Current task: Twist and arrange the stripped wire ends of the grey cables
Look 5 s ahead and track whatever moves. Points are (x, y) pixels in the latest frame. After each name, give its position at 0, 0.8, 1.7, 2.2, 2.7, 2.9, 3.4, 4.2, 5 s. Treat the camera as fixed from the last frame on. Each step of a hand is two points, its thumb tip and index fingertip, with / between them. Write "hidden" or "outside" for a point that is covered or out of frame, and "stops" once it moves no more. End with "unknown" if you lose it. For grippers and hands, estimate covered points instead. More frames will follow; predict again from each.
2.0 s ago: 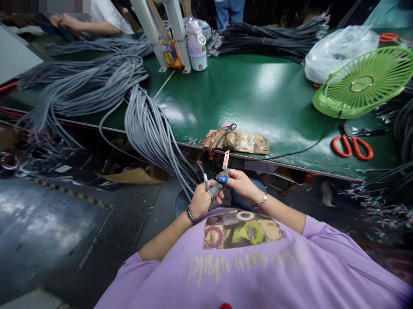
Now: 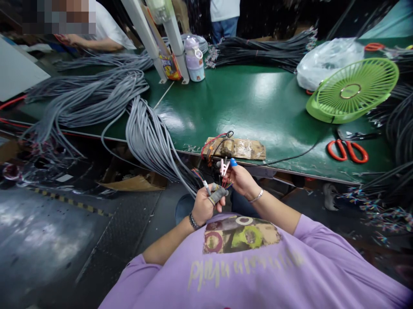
left hand: (223, 189)/(223, 194) (223, 187)/(222, 192) (222, 184)/(222, 189) (228, 192)/(225, 196) (220, 184)/(219, 190) (216, 183)/(217, 188) (226, 191)/(223, 198) (221, 188)/(219, 195) (222, 189)/(220, 195)
right hand: (230, 159)/(222, 168) (232, 157)/(220, 166) (232, 157)/(221, 166) (223, 187)/(224, 186) (224, 185)/(227, 187) (223, 185)/(226, 188) (222, 179)/(224, 181) (222, 184)/(225, 186) (219, 185)/(223, 186)

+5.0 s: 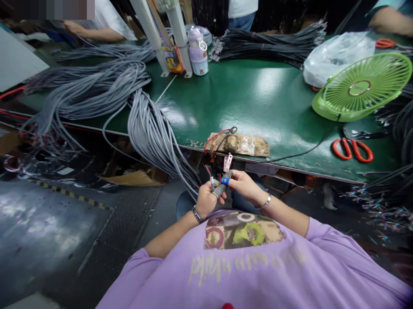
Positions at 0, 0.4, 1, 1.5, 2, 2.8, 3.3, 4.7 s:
left hand: (224, 185)/(222, 191) (222, 182)/(220, 189) (228, 178)/(225, 184) (227, 182)/(224, 188) (224, 178)/(223, 183) (223, 181)/(223, 187) (225, 175)/(223, 182) (223, 177)/(221, 182)
right hand: (221, 180)/(225, 182) (231, 168)/(233, 172) (231, 151)/(224, 160) (235, 152)/(224, 163) (229, 154)/(224, 163) (231, 152)/(224, 161) (232, 150)/(223, 162) (230, 154)/(224, 161)

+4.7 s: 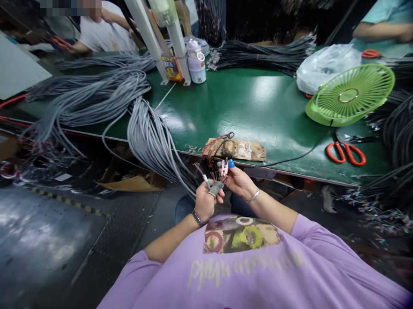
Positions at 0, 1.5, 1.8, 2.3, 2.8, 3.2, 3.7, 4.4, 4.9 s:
right hand: (227, 159)/(222, 165) (223, 185)/(226, 187) (222, 182)/(226, 186) (221, 182)/(225, 186) (220, 184)/(223, 186) (220, 188)/(224, 189) (227, 162)/(223, 172) (232, 155)/(221, 166) (228, 161)/(224, 169)

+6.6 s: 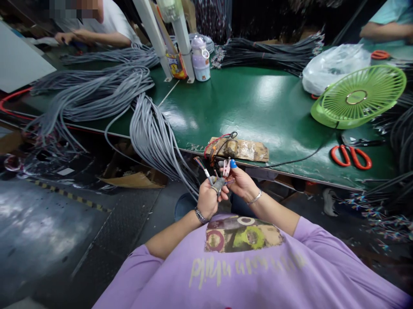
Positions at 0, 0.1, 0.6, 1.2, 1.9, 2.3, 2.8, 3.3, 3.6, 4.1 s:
left hand: (225, 178)/(222, 183) (225, 179)/(222, 184) (223, 186)/(222, 191) (226, 190)/(224, 195) (227, 187)/(225, 190) (223, 185)/(222, 189) (218, 183)/(219, 188) (228, 181)/(227, 188) (230, 182)/(227, 189) (225, 186)/(224, 192)
right hand: (232, 158)/(221, 167) (233, 158)/(222, 167) (228, 176)/(226, 183) (228, 186)/(230, 187) (226, 185)/(229, 186) (223, 181)/(227, 183) (233, 167)/(231, 174) (230, 158)/(222, 166) stops

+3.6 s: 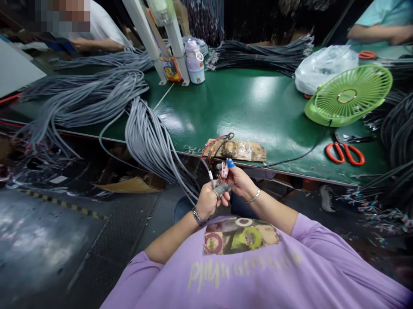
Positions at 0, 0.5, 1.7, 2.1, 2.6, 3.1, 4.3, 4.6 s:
grey cable with stripped wire ends: (196, 202) (194, 201) (195, 203) (189, 193) (196, 198) stops
left hand: (228, 183)/(226, 190) (225, 187)/(223, 193) (222, 186)/(220, 190) (213, 183)/(214, 186) (224, 183)/(223, 188) stops
right hand: (229, 159)/(220, 167) (229, 160)/(221, 169) (219, 181)/(221, 184) (221, 181)/(224, 183) (229, 159)/(222, 167) stops

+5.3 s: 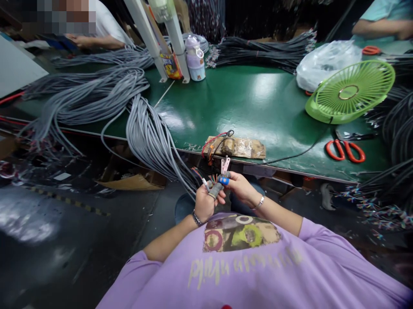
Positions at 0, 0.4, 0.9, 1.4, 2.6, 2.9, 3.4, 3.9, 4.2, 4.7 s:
left hand: (221, 184)/(220, 189) (219, 182)/(219, 188) (220, 177)/(220, 182) (222, 179)/(221, 185) (225, 199)/(223, 201) (228, 196)/(225, 197) (226, 191)/(226, 197) (226, 194)/(226, 199) (225, 192)/(225, 198) (227, 196)/(225, 198)
right hand: (222, 181)/(223, 182) (222, 179)/(225, 182) (228, 155)/(221, 164) (235, 157)/(223, 167) (223, 196)/(223, 193) (224, 190)/(226, 189) (225, 187)/(225, 187) (221, 189)/(223, 188) stops

